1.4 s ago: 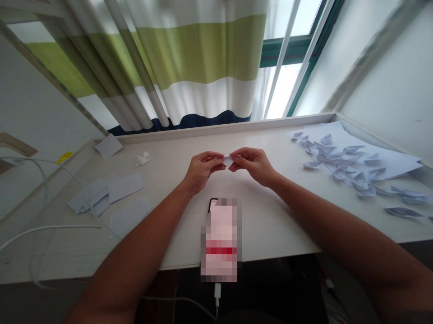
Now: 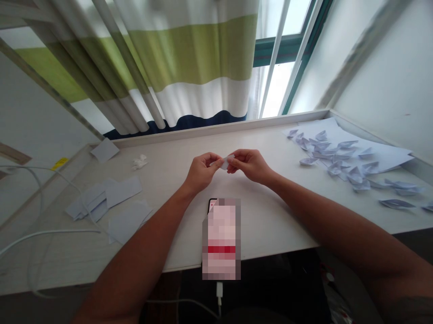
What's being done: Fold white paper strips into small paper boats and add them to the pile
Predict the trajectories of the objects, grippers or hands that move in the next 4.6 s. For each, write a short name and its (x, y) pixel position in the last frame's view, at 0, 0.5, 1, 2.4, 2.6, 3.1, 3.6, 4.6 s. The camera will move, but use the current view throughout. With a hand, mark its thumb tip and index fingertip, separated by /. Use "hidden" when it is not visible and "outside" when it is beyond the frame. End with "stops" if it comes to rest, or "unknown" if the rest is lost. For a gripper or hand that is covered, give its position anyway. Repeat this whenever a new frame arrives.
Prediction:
small white folded paper boat: (226, 162) (224, 156) (225, 160) (222, 156) (223, 154) (225, 157) (228, 156) (230, 158)
left hand: (228, 160)/(224, 163) (228, 157)/(224, 158) (234, 162)/(224, 164) (226, 155)/(219, 153) (226, 153)/(220, 155) (223, 152)/(222, 156) (226, 157)/(222, 155) (228, 159)/(220, 153)

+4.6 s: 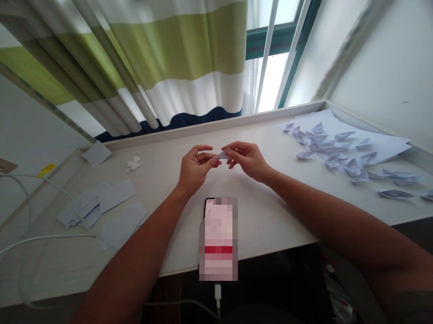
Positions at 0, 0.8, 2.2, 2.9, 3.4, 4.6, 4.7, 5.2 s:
small white folded paper boat: (224, 156) (229, 151) (218, 155) (217, 156) stops
left hand: (223, 157)/(214, 151) (219, 156)/(218, 154) (225, 155)/(224, 155) (225, 157)/(222, 158) (221, 152)/(218, 157) stops
right hand: (224, 151)/(222, 151) (221, 156)/(222, 158) (223, 152)/(225, 151) (222, 156)/(223, 160) (221, 155)/(222, 155) (219, 156)/(221, 153) (219, 156)/(222, 156) (221, 156)/(225, 158)

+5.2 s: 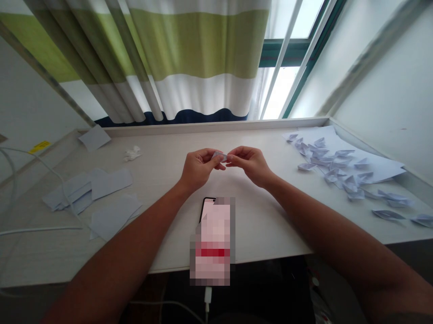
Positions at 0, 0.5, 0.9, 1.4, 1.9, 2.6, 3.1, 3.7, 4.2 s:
small white folded paper boat: (220, 157) (226, 152) (222, 157) (225, 160) (227, 160) (224, 155) stops
left hand: (230, 156)/(223, 156) (225, 158)/(218, 142) (227, 162)/(226, 153) (229, 162)/(227, 154) (226, 158)/(228, 156) (234, 159)/(227, 158) (233, 162)/(222, 157) (227, 156)/(221, 160) (228, 164)/(223, 156)

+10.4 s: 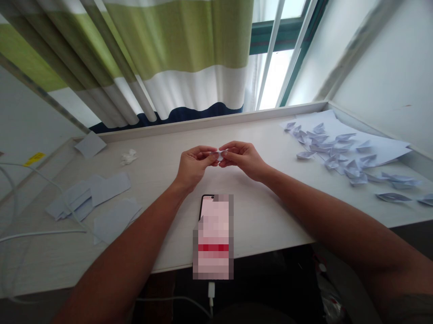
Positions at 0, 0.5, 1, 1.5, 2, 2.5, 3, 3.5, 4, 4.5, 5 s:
left hand: (224, 155)/(218, 151) (222, 157)/(219, 156) (223, 155)/(220, 156) (216, 151)/(218, 153) (225, 158)/(223, 149) (224, 160)/(221, 153) (219, 151)/(218, 150) (225, 154)/(220, 152) (219, 145)/(213, 147) (221, 150)/(217, 149) (223, 156)/(212, 147)
right hand: (221, 154)/(220, 152) (221, 155)/(222, 157) (215, 157)/(221, 159) (218, 146)/(225, 154) (219, 153)/(221, 152) (218, 156)/(215, 154) (221, 154)/(218, 156) (217, 155)/(220, 157) (223, 144)/(226, 149) (219, 152)/(221, 151) (222, 148)/(224, 147)

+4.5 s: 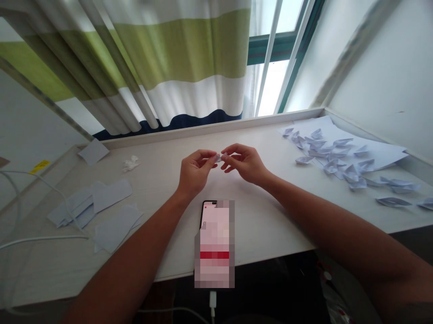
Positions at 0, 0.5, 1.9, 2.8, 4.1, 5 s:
small white folded paper boat: (218, 157) (218, 157) (223, 161) (231, 150) (315, 151) (302, 141)
left hand: (221, 156)/(217, 155) (223, 162)/(213, 154) (226, 162)/(220, 159) (233, 153)/(230, 150) (317, 155)/(311, 155) (301, 148)/(299, 143)
right hand: (219, 158)/(222, 157) (223, 155)/(224, 153) (219, 163)/(220, 163) (229, 140)/(227, 141) (313, 156)/(310, 158) (301, 148)/(308, 150)

